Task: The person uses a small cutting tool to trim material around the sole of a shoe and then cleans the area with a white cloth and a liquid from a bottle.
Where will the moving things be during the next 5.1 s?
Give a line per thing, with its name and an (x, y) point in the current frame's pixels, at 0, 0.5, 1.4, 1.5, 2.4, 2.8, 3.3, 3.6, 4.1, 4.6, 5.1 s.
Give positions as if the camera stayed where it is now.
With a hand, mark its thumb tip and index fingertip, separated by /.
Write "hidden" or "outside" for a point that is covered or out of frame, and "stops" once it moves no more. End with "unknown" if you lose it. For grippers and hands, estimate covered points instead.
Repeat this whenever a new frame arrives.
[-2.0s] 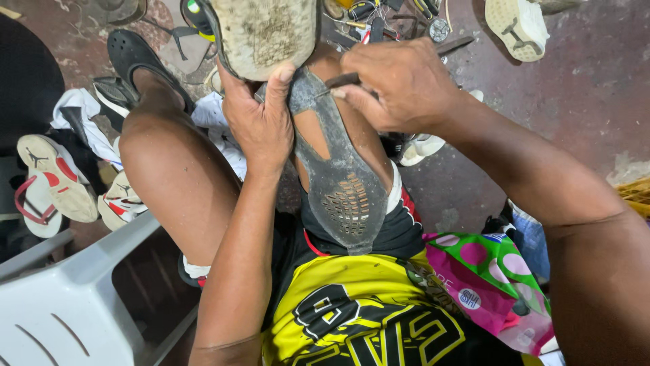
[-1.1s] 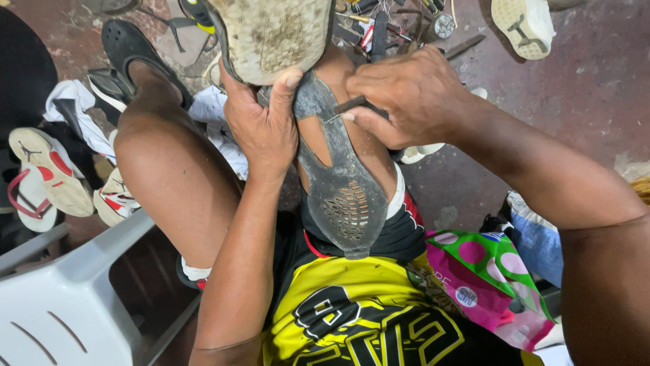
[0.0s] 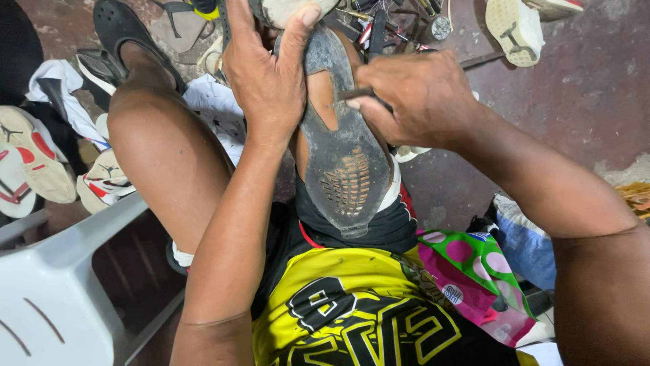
black sneaker with cream midsole and peeled gray outsole: (287, 10) (278, 10) (264, 19) (268, 21) (306, 44) (303, 42) (240, 14) (238, 17) outside outside outside
dark metal scissors: (371, 93) (382, 116) (378, 127) (378, 126) (395, 137) (419, 125) (403, 118) (406, 115) (364, 65) (355, 64) (339, 34)
left hand: (305, 14)/outside (299, 8)/outside (288, 13)/outside (291, 10)/outside (284, 8)/outside (273, 9)/outside (264, 10)/outside (266, 15)/outside (269, 30)/outside (194, 33)/outside (233, 21)/outside
right hand: (354, 108)/(366, 87) (372, 130)/(376, 111) (370, 139)/(367, 116) (370, 138)/(370, 115) (383, 153)/(382, 133) (402, 138)/(410, 139) (371, 144)/(379, 110) (383, 134)/(386, 109) (334, 88)/(345, 53) (340, 88)/(336, 62) (327, 55)/(336, 40)

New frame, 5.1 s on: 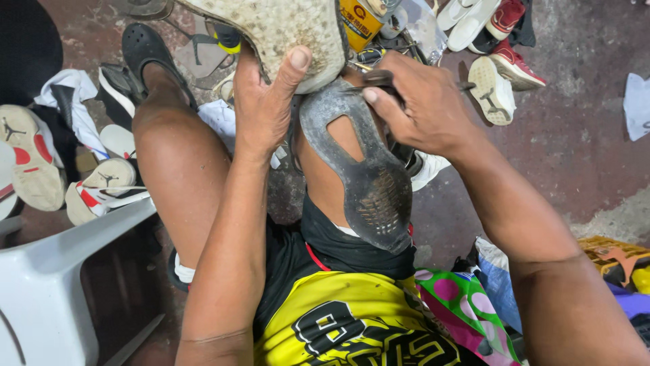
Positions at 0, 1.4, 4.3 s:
black sneaker with cream midsole and peeled gray outsole: (289, 30) (303, 39) (264, 61)
dark metal scissors: (384, 79) (372, 73) (438, 185)
left hand: (301, 56)/(282, 24) (317, 67)/(288, 18) (225, 8)/outside
right hand: (372, 95)/(380, 83) (365, 92)/(364, 73) (431, 194)/(431, 180)

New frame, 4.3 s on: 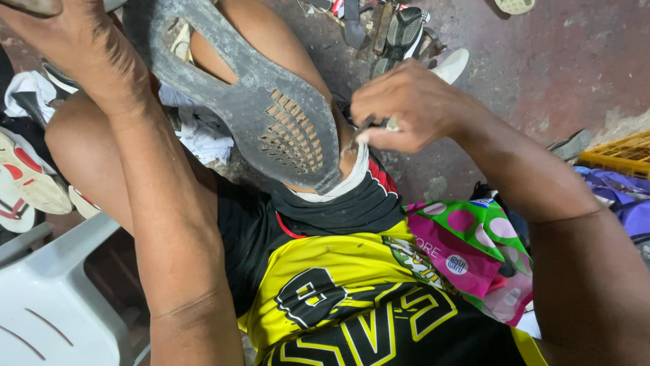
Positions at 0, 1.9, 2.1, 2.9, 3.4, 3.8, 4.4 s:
black sneaker with cream midsole and peeled gray outsole: (162, 25) hidden (138, 28) outside outside outside outside
dark metal scissors: (374, 124) (340, 139) (351, 123) (382, 35) hidden hidden hidden
right hand: (369, 135)/(366, 119) (328, 154)/(348, 128) (338, 152)/(354, 125) (372, 52)/(377, 38) (340, 63)/(341, 60) (294, 56)/(301, 53) outside

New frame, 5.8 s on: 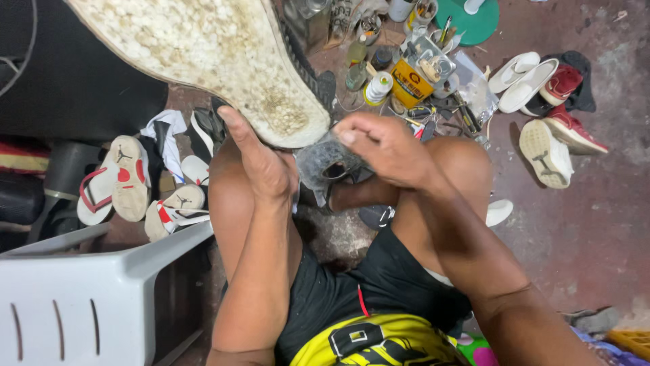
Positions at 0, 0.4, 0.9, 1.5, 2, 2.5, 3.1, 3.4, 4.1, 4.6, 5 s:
black sneaker with cream midsole and peeled gray outsole: (213, 56) (269, 92) (282, 83) (310, 104) (286, 79) (320, 56) (378, 70) (370, 75) (361, 75) (360, 78) (351, 79)
dark metal scissors: hidden hidden hidden hidden (405, 159) (490, 95) (428, 128) (429, 138) (431, 136) (431, 136) (432, 143)
left hand: (218, 112)/(242, 68) (261, 169)/(208, 122) (318, 166)/(319, 119) (314, 146)/(307, 97) (329, 134)/(310, 99) (357, 147)/(331, 107) (361, 131)/(354, 92) (360, 134)/(350, 94) (355, 130)/(350, 90) (353, 130)/(348, 89) (352, 132)/(344, 88)
right hand: (343, 135)/(339, 133) (433, 259)/(439, 237) (471, 226)/(476, 214) (416, 177)/(421, 178) (403, 166)/(416, 159) (475, 112)/(477, 113) (413, 146)/(430, 137) (417, 151)/(437, 142) (424, 147)/(438, 135) (421, 148)/(436, 136) (426, 152)/(435, 139)

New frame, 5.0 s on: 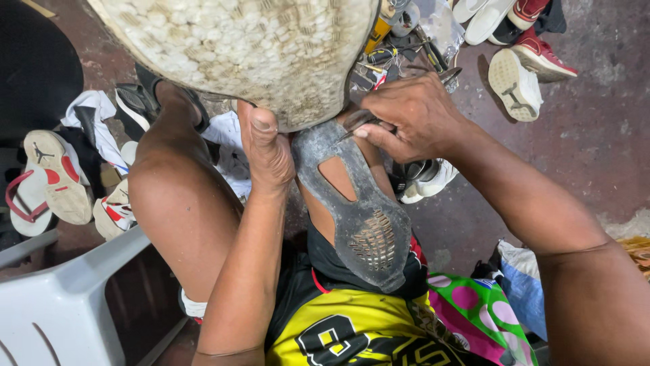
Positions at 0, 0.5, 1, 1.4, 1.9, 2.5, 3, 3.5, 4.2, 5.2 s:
black sneaker with cream midsole and peeled gray outsole: (254, 53) (261, 55) (264, 57) (263, 59) (251, 62) (251, 62) (259, 69) (232, 64) (224, 69) (34, 67)
dark metal scissors: (368, 118) (361, 115) (358, 114) (368, 127) (360, 104) (349, 116) (368, 141) (374, 140) (394, 180) (402, 130)
left hand: (262, 125)/(256, 62) (262, 127)/(256, 66) (261, 127)/(255, 73) (264, 128)/(253, 68) (257, 124)/(253, 73) (259, 125)/(258, 76) (260, 122)/(253, 70) (253, 122)/(244, 68) (207, 110)/(211, 62) (104, 141)/(109, 100)
right hand: (361, 130)/(370, 111) (350, 130)/(371, 115) (348, 132)/(375, 120) (354, 137)/(375, 123) (350, 121)/(371, 106) (350, 132)/(371, 117) (357, 149)/(381, 139) (364, 149)/(383, 135) (391, 187)/(397, 168) (405, 117)/(402, 104)

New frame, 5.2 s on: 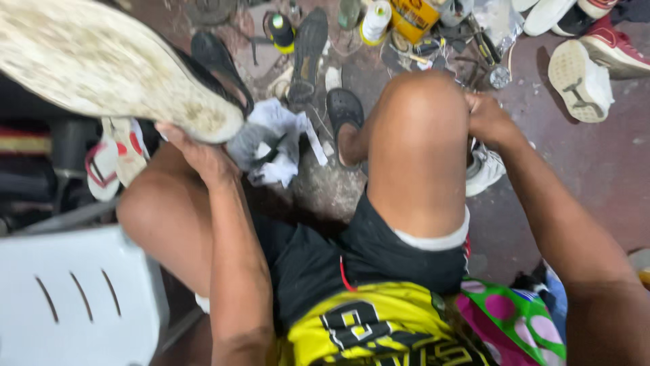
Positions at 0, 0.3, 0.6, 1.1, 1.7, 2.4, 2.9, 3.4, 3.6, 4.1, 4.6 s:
black sneaker with cream midsole and peeled gray outsole: (112, 71) (185, 56) (251, 64) (245, 66) (258, 67) (254, 62) (260, 69) stops
dark metal scissors: (441, 131) (443, 124) (429, 127) (391, 123) (387, 127) stops
small off-white cloth scrap: (333, 78) (333, 78) (333, 78) (333, 78) (333, 78) (333, 78) (333, 78) (333, 78) (333, 78) (318, 105) (317, 109)
left hand: (163, 135)/(168, 98) (204, 109)/(213, 92) (263, 96)/(267, 93) (261, 84)/(255, 90) (271, 85)/(247, 96) (258, 84)/(245, 87) (370, 84)/(355, 63) (227, 118)/(239, 125) (252, 123)/(255, 126) (252, 106)/(247, 102) (258, 104)/(254, 100)
right hand: (445, 116)/(442, 103) (432, 128)/(433, 124) (413, 130)/(418, 126) (386, 128)/(396, 118) (378, 108)/(384, 104) (412, 72)/(410, 52) (412, 174)/(422, 160) (383, 148)/(384, 142) (346, 118)/(345, 108) (322, 111)/(324, 103) (323, 112)/(322, 108)

